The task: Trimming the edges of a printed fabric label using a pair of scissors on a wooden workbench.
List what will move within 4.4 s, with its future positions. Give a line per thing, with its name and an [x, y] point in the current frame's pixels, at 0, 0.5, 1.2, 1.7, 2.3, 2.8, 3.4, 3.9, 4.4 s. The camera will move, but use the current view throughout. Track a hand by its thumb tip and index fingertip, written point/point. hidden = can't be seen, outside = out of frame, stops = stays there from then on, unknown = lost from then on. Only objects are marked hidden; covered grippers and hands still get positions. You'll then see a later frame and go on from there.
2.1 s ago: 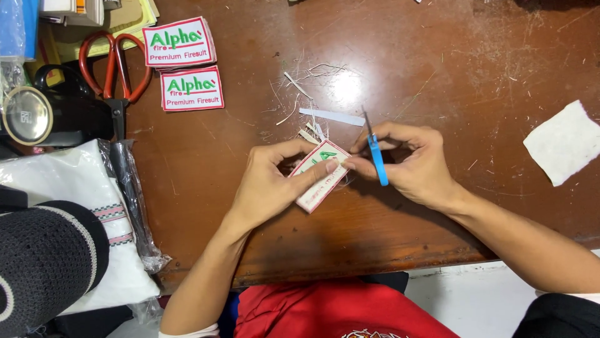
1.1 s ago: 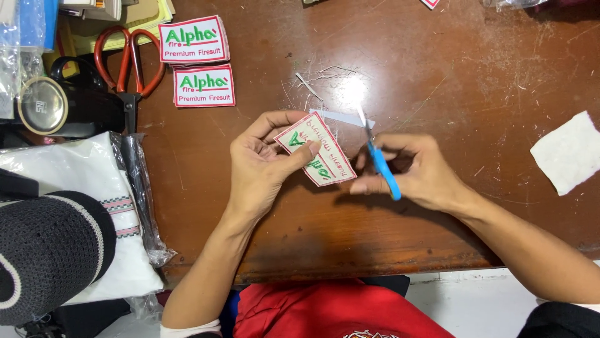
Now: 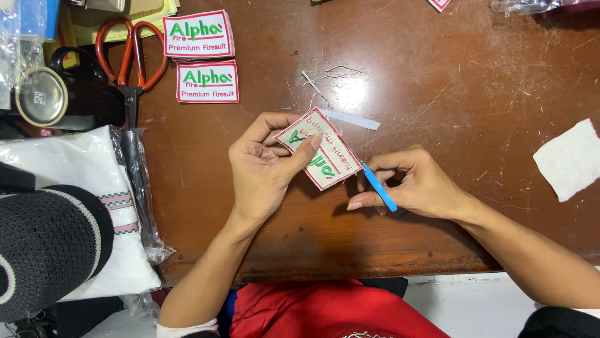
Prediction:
red-bordered Alpha fabric label: [319, 148] [320, 152] [323, 154] [325, 155] [325, 156] [329, 158] [335, 163] [334, 162] [327, 160]
left hand: [319, 138]/[303, 120] [319, 138]/[304, 120] [321, 140]/[306, 123] [325, 143]/[309, 124] [324, 142]/[308, 123] [329, 147]/[316, 125] [334, 152]/[323, 129] [334, 150]/[322, 125] [328, 141]/[320, 128]

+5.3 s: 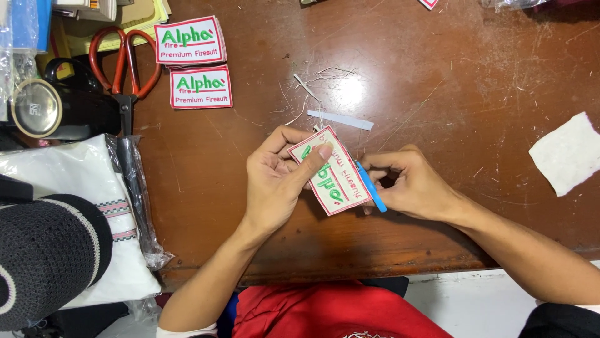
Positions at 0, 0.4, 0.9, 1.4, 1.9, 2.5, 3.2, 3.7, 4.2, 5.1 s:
red-bordered Alpha fabric label: [330, 170] [334, 172] [334, 172] [322, 164] [329, 149] [320, 145] [338, 140] [329, 141] [337, 156] [343, 164]
blue-handled scissors: [361, 170] [363, 168] [362, 168] [387, 143] [391, 143] [391, 132] [395, 136] [381, 143] [397, 130] [393, 143]
left hand: [332, 147]/[323, 139] [334, 150]/[326, 141] [334, 151]/[327, 142] [321, 147]/[314, 134] [339, 173]/[349, 169] [338, 183]/[348, 173] [333, 187]/[317, 129] [328, 153]/[288, 93] [342, 157]/[336, 134] [340, 164]/[332, 157]
right hand: [347, 199]/[358, 193] [351, 194]/[359, 191] [351, 194]/[356, 189] [356, 158]/[364, 158] [366, 177]/[362, 165] [361, 157]/[362, 147] [368, 160]/[368, 160] [357, 169]/[359, 169] [370, 153]/[372, 147] [368, 166]/[368, 159]

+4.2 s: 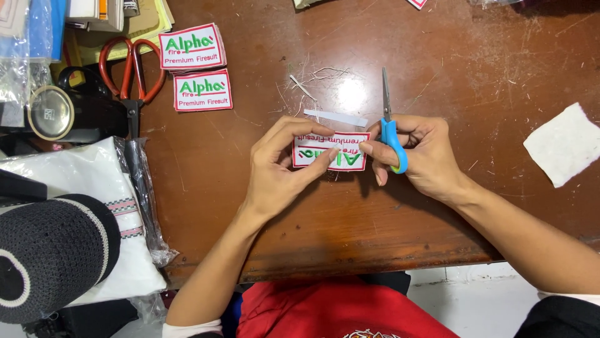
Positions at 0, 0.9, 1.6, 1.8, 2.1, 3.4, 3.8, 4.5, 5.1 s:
red-bordered Alpha fabric label: [331, 151] [337, 158] [338, 154] [337, 149] [338, 147] [334, 154] [316, 126] [328, 136] [329, 128]
blue-handled scissors: [389, 125] [385, 137] [387, 131] [389, 125] [391, 125] [393, 134] [368, 162] [364, 156] [387, 117]
left hand: [335, 151]/[328, 128] [333, 158]/[325, 151] [327, 150]/[326, 151] [329, 154]/[327, 155] [323, 163]/[322, 159] [330, 156]/[329, 151] [307, 132]/[305, 128] [319, 141]/[317, 139] [316, 132]/[318, 130]
right hand: [363, 147]/[365, 142] [362, 160]/[362, 154] [364, 153]/[365, 148] [366, 146]/[368, 141] [365, 145]/[367, 140] [363, 147]/[365, 143] [365, 202]/[368, 192] [356, 193]/[364, 186] [359, 141]/[359, 122]

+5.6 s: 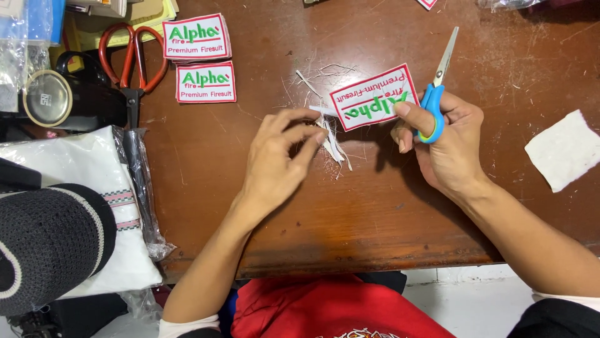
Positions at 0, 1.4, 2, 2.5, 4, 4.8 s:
red-bordered Alpha fabric label: [374, 98] [360, 124] [317, 89] [321, 90] [388, 97] [384, 111]
blue-handled scissors: [433, 91] [415, 105] [358, 164] [360, 161] [427, 95] [426, 109]
left hand: [322, 136]/[326, 134] [338, 157]/[339, 152] [318, 127]/[321, 124] [318, 127]/[321, 126] [323, 151]/[332, 126] [366, 160]/[366, 157]
right hand: [396, 105]/[404, 106] [379, 121]/[386, 115] [349, 204]/[358, 197] [348, 198]/[356, 192] [389, 110]/[399, 111] [387, 125]/[395, 127]

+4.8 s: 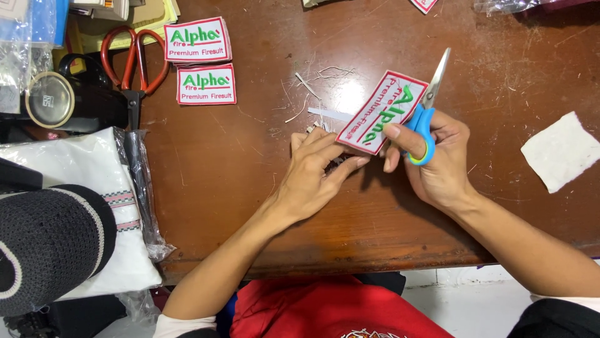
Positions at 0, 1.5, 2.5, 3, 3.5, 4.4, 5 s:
red-bordered Alpha fabric label: [382, 113] [398, 95] [321, 120] [319, 118] [314, 115] [326, 120] [330, 120]
blue-handled scissors: [424, 111] [444, 94] [371, 113] [376, 114] [386, 107] [383, 119] [386, 117]
left hand: [364, 161]/[364, 158] [327, 168]/[314, 105] [312, 137]/[298, 100] [315, 137]/[281, 77] [309, 134]/[291, 101] [303, 132]/[297, 119] [309, 132]/[308, 129]
right hand: [385, 126]/[393, 128] [396, 112]/[403, 122] [346, 138]/[350, 134] [349, 139]/[353, 129] [356, 129]/[358, 121] [356, 142]/[360, 135] [359, 141]/[363, 136]

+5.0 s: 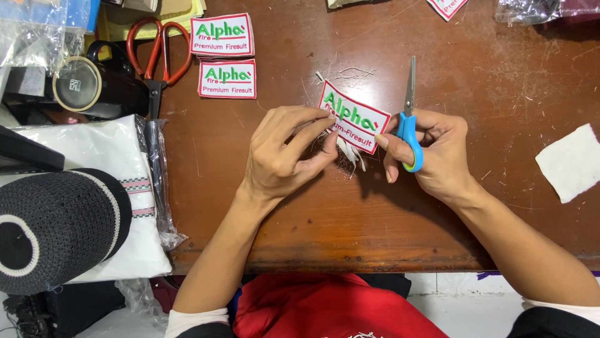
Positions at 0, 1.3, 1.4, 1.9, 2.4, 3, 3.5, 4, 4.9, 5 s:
red-bordered Alpha fabric label: [353, 117] [332, 112] [335, 115] [338, 117] [339, 116] [337, 116] [337, 114] [338, 98] [337, 95] [335, 95]
blue-handled scissors: [408, 117] [368, 160] [362, 160] [361, 158] [360, 158] [359, 158] [360, 157] [357, 161] [359, 157] [357, 163]
left hand: [334, 128]/[334, 124] [313, 123]/[310, 120] [317, 126]/[314, 125] [321, 129]/[318, 127] [318, 130]/[317, 126] [318, 131]/[316, 127] [317, 131]/[316, 127] [319, 122]/[318, 116] stops
right hand: [379, 140]/[383, 135] [361, 198]/[365, 189] [353, 198]/[360, 193] [352, 193]/[364, 193] [352, 194]/[360, 189] [349, 196]/[357, 187] [351, 194]/[362, 186] [349, 198]/[359, 193] [352, 187]/[365, 192] [351, 194]/[361, 198]

